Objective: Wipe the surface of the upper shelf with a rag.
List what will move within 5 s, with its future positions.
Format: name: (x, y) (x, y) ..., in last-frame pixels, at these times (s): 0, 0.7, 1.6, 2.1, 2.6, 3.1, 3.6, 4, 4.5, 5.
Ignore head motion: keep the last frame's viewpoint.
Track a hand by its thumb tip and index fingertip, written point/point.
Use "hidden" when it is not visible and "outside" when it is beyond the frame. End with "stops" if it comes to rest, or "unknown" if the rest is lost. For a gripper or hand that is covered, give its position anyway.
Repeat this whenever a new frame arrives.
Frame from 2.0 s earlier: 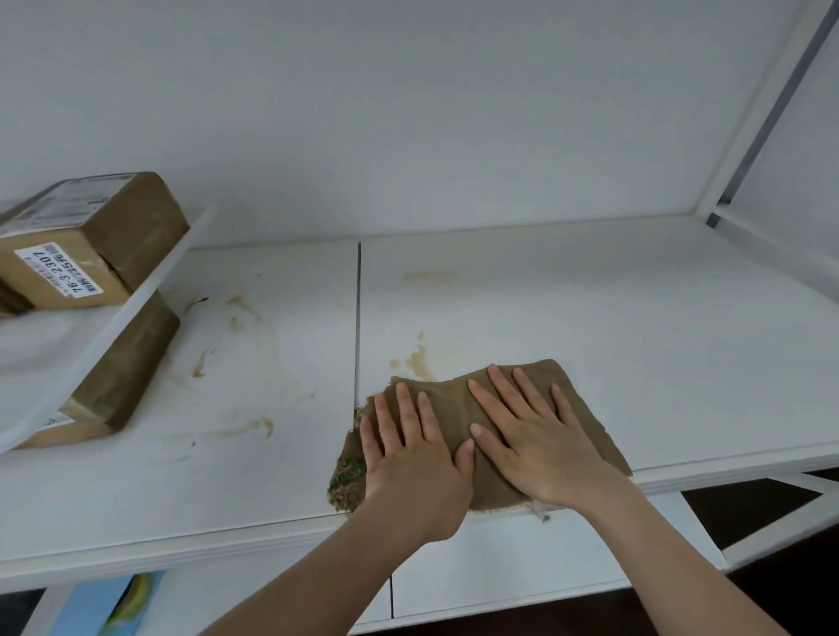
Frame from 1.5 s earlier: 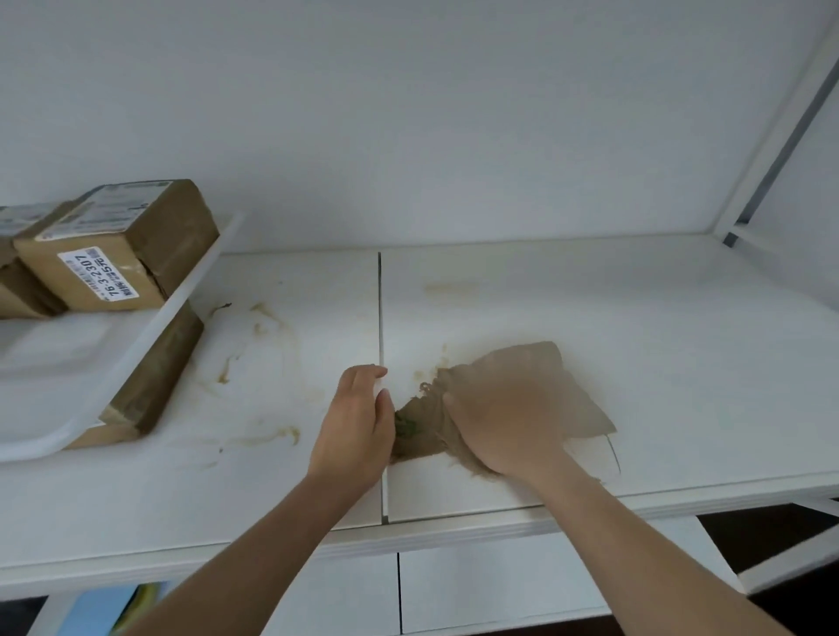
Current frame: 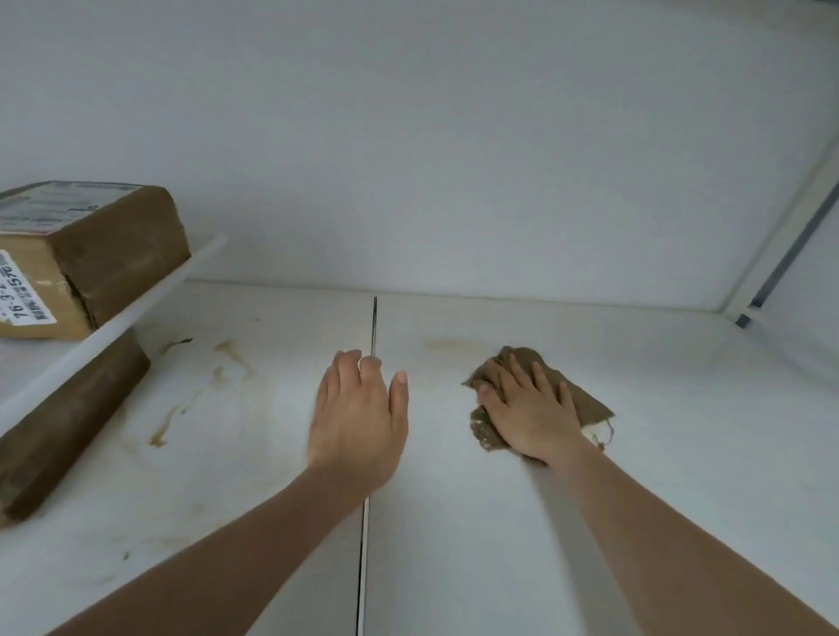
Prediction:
brown rag: (531, 400) (473, 350) (503, 339) (418, 319) (430, 355) (437, 423) (455, 553) (572, 586) (811, 576) (803, 572)
left hand: (394, 372)/(374, 375) (399, 345)/(379, 344) (400, 351)/(381, 346) (403, 345)/(388, 336) (410, 338)/(398, 328) (376, 372)/(362, 361) (424, 438)/(399, 410) (536, 467)/(494, 438) (697, 516)/(651, 493) (770, 571)/(759, 576)
right hand: (482, 383)/(483, 358) (430, 341)/(430, 322) (470, 326)/(463, 320) (377, 313)/(381, 297) (379, 367)/(370, 333) (373, 424)/(374, 388) (368, 563)/(365, 478) (497, 606)/(468, 504) (749, 538)/(716, 484) (831, 540)/(823, 510)

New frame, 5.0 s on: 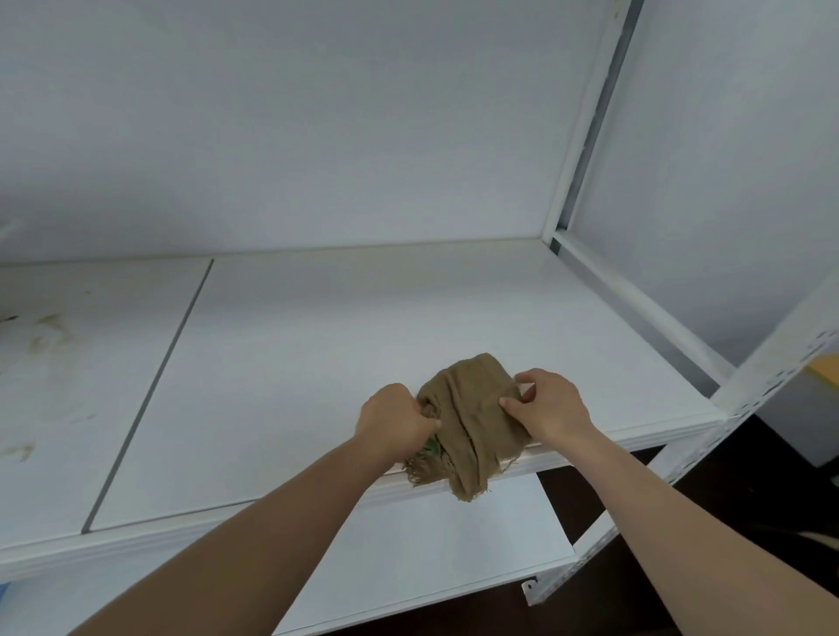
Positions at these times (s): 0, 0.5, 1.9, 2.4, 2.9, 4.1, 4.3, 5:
brown rag: (468, 422) (474, 420) (469, 426) (469, 394) (448, 331) (487, 254) (492, 257) (543, 317)
left hand: (435, 423)/(416, 426) (403, 391)/(403, 378) (476, 404)/(458, 391) (490, 383)/(468, 347) (465, 326)/(450, 300) (503, 254)/(489, 238) (510, 257)/(496, 241) (561, 319)/(540, 293)
right hand: (500, 399)/(512, 381) (538, 374)/(498, 364) (498, 394)/(491, 379) (497, 380)/(489, 345) (468, 322)/(462, 300) (504, 250)/(501, 240) (512, 255)/(510, 243) (564, 316)/(557, 296)

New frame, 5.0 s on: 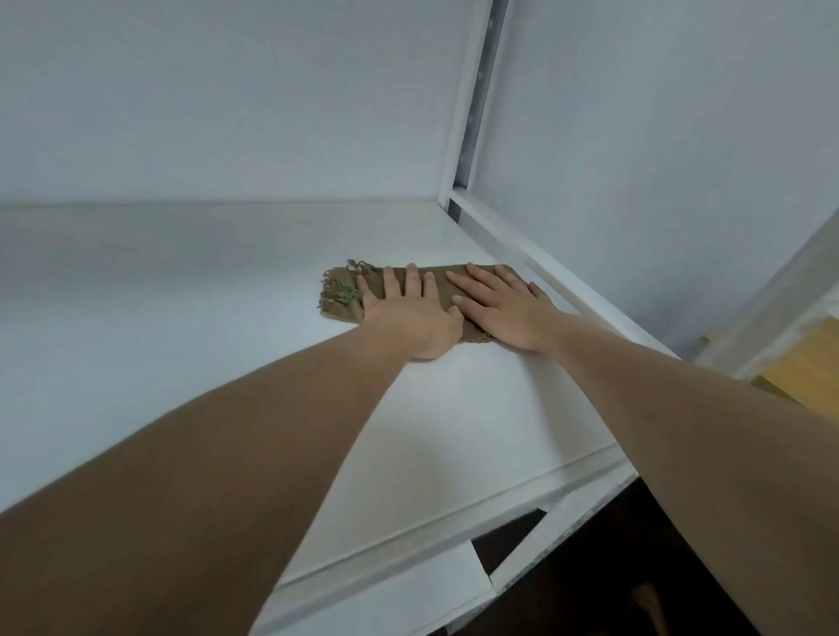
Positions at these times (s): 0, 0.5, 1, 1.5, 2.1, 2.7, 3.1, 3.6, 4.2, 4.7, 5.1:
brown rag: (430, 299) (465, 377) (331, 455) outside outside (18, 267) (32, 242) outside outside outside outside
left hand: (452, 302)/(426, 266) (492, 390)/(461, 334) (329, 484)/(311, 397) outside outside (6, 258)/(10, 224) (29, 234)/(33, 203) outside outside outside outside
right hand: (458, 297)/(449, 270) (499, 379)/(488, 334) (347, 459)/(346, 392) outside outside (28, 252)/(48, 226) (39, 226)/(66, 206) outside outside outside outside

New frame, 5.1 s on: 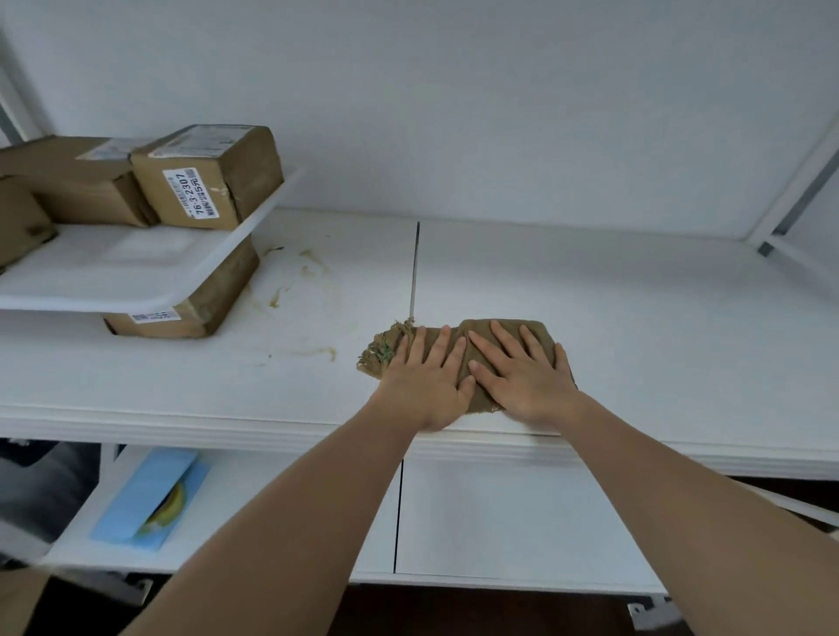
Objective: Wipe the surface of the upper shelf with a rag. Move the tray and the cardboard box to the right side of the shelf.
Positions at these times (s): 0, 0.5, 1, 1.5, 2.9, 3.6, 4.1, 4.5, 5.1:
brown rag: (461, 362) (455, 401) (462, 436) (417, 312) hidden (388, 352) stops
white plastic tray: (105, 249) (105, 249) (105, 249) (105, 249) (105, 249) (153, 293) (153, 291) (178, 273) (311, 271)
small cardboard box labeled 76-3-2307: (210, 174) (210, 174) (210, 174) (210, 174) (210, 174) (244, 193) (242, 184) (280, 159) (426, 160)
large flat cardboard box: (79, 177) (79, 177) (79, 177) (79, 177) (79, 177) (75, 168) (72, 164) (108, 139) (274, 154)
cardboard box with Mi logo: (20, 220) (20, 220) (20, 220) (20, 220) (20, 220) outside outside outside (185, 220)
left hand: (472, 371)/(462, 332) (473, 411)/(466, 368) (431, 419)/(441, 426) (405, 299)/(406, 290) outside outside outside outside (48, 169)/(86, 181)
right hand: (474, 361)/(470, 330) (485, 396)/(469, 366) (470, 401)/(436, 402) (433, 288)/(408, 272) (238, 227)/(275, 226) (237, 229)/(274, 225) (263, 233)/(275, 236) (314, 212)/(320, 219) (474, 210)/(476, 221)

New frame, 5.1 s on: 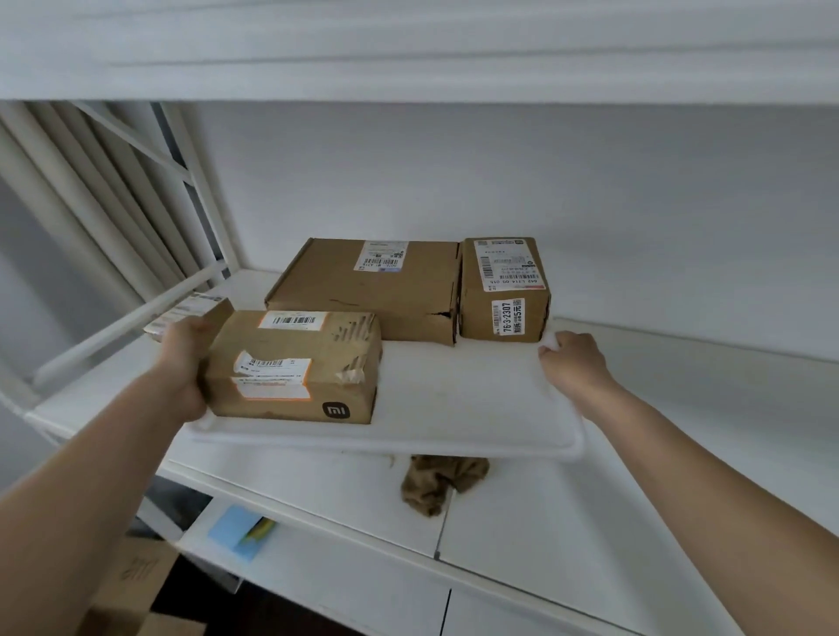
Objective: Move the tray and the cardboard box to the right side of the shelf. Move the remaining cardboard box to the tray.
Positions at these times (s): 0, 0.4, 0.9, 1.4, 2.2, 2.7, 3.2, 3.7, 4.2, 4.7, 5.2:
white plastic tray: (393, 367) (503, 401) (651, 452) (838, 498) outside outside outside (464, 337) stops
small cardboard box labeled 76-3-2307: (505, 287) (631, 314) (787, 357) outside outside outside outside outside outside hidden hidden
large flat cardboard box: (371, 286) (461, 289) (554, 316) (658, 355) (694, 381) (712, 389) (712, 392) (738, 372) stops
cardboard box with Mi logo: (294, 365) (388, 383) (518, 422) (670, 459) (726, 482) (762, 492) (764, 495) (784, 489) stops
left hand: (218, 324)/(238, 330) (319, 345)/(338, 346) (465, 380)/(467, 388) (644, 416)/(665, 442) (694, 434)/(714, 461) (712, 439)/(737, 468) (717, 439)/(738, 463) (673, 439)/(664, 439) (577, 439)/(579, 439) (396, 428)/(401, 426) (315, 390)/(326, 400)
right hand: (545, 344)/(549, 348) (685, 396)/(674, 385) outside/(830, 423) outside outside outside outside outside outside (619, 410)/(611, 406) (514, 375)/(511, 355)

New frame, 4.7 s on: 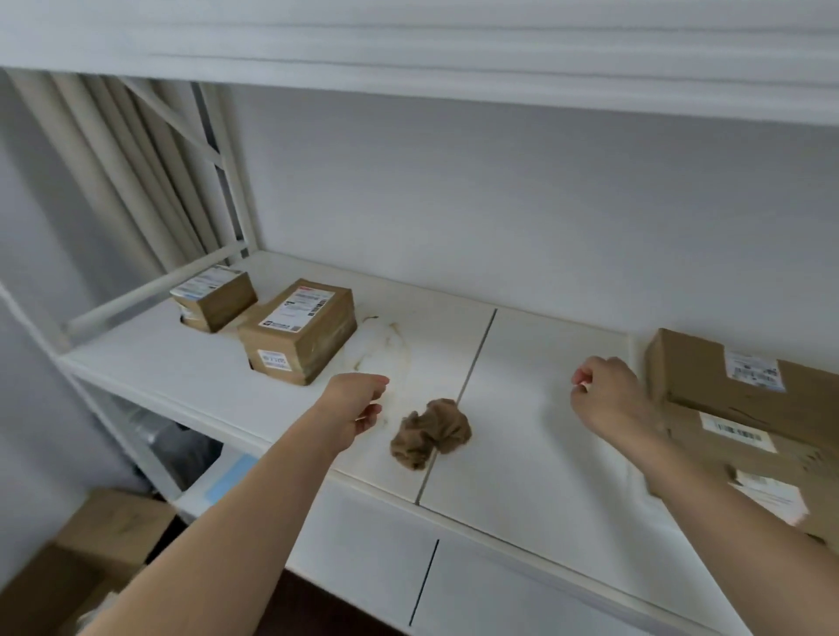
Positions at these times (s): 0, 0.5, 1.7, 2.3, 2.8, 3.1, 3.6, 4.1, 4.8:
oblong cardboard box with red-marked shipping label: (299, 330) (299, 330) (299, 330) (306, 336) (311, 314) (314, 295) (328, 300) (338, 310) (305, 304)
left hand: (385, 385)/(389, 383) (317, 348)/(327, 357) (255, 298)/(257, 305) (262, 303)/(265, 317) (264, 285)/(271, 299) (259, 266)/(276, 282) (276, 284)/(277, 283) (285, 292)/(290, 288) (253, 268)/(290, 294)
right hand: (582, 386)/(575, 382) (494, 353)/(493, 337) (330, 316)/(333, 327) (323, 321)/(325, 329) (326, 298)/(317, 318) (326, 287)/(319, 298) (350, 300)/(332, 302) (357, 317)/(341, 322) (322, 289)/(306, 268)

